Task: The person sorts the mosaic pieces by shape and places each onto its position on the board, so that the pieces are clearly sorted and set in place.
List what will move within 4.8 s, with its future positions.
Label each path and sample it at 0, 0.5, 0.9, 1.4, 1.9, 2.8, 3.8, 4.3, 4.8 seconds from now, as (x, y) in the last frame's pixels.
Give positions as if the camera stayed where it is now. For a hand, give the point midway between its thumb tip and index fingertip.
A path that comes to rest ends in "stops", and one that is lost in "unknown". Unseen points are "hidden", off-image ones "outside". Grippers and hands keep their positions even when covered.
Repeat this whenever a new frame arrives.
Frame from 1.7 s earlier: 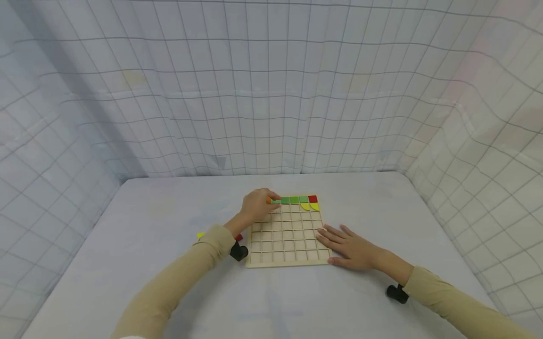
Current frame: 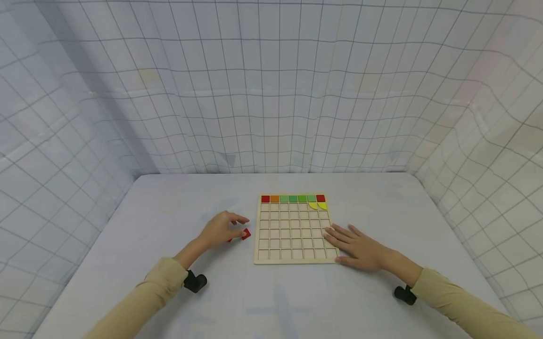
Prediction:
red quarter-circle mosaic piece: (246, 234) (246, 233) (246, 234) (244, 233) (243, 233) (248, 227) (274, 212) (286, 207) (295, 206)
left hand: (239, 228) (239, 234) (239, 233) (237, 234) (236, 234) (241, 229) (267, 215) (279, 209) (287, 207)

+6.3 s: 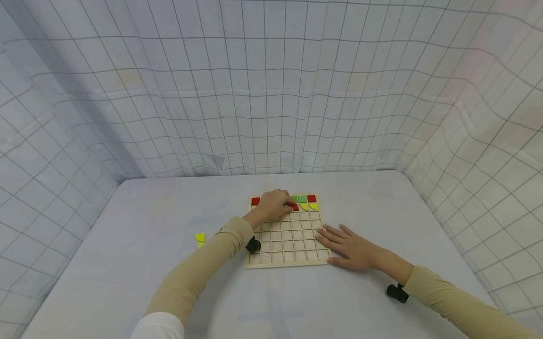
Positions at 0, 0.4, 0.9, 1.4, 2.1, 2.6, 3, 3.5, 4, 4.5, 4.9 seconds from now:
left hand: (286, 207) (287, 208) (287, 207) (278, 196) (255, 200) (233, 204) (222, 214) (214, 228) (211, 238) (214, 239) (221, 239)

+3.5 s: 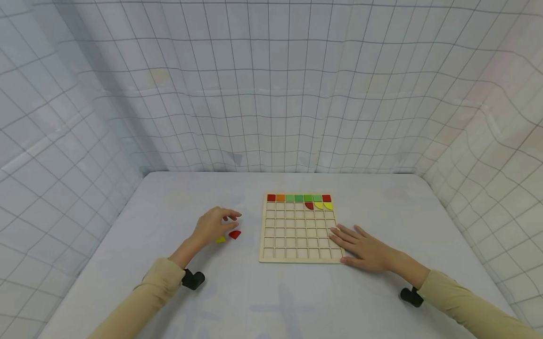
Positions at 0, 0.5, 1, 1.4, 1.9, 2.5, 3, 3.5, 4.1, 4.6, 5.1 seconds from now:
red quarter-circle mosaic piece: (235, 234) (235, 234) (237, 233) (243, 232) (245, 233) (245, 230) (246, 231) (245, 231) (246, 228) (255, 220) (271, 214)
left hand: (231, 221) (228, 230) (230, 231) (237, 232) (236, 232) (239, 233) (238, 231) (238, 232) (239, 230) (248, 222) (264, 216)

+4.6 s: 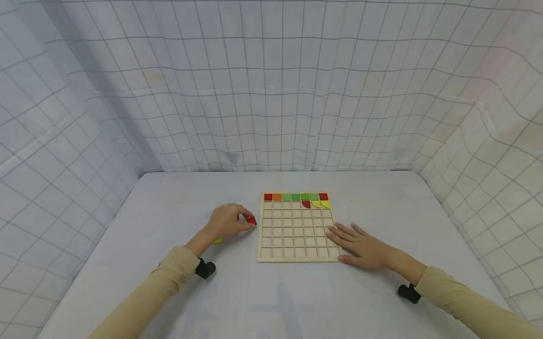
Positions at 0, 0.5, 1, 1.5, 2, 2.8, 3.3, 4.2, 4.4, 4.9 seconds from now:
red quarter-circle mosaic piece: (252, 220) (268, 214) (282, 209) (291, 205) (296, 203) stops
left hand: (245, 222) (261, 216) (276, 211) (284, 206) (288, 205) (290, 204) (290, 205) (287, 208) (283, 209) (269, 212)

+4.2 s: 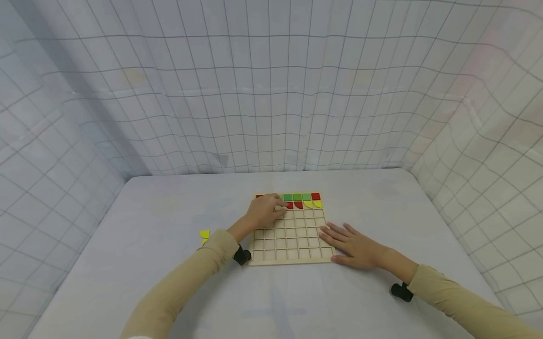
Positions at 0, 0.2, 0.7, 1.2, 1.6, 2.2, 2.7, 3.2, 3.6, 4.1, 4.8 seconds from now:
yellow quarter-circle mosaic piece: (204, 242) (204, 242) (204, 242) (204, 242) (204, 242) (204, 242) (204, 242) (207, 245) (209, 246) (214, 245) (219, 244)
left hand: (279, 209) (275, 211) (260, 214) (237, 218) (219, 226) (202, 238) (200, 245) (198, 245) (199, 246) (207, 245) (212, 244)

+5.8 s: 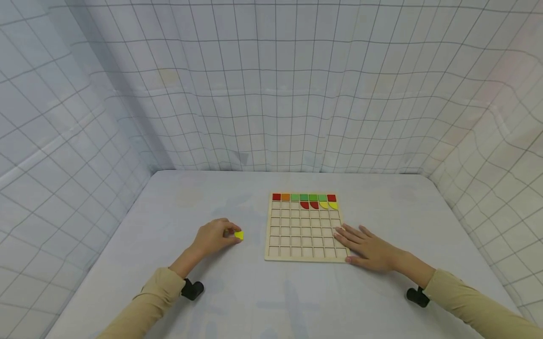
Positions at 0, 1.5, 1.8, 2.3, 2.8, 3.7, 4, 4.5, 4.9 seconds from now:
yellow quarter-circle mosaic piece: (239, 235) (272, 216) (280, 210) (288, 205) (292, 205) stops
left hand: (232, 236) (265, 216) (273, 211) (280, 205) (285, 205) (288, 204) (288, 204) (288, 204) (280, 201)

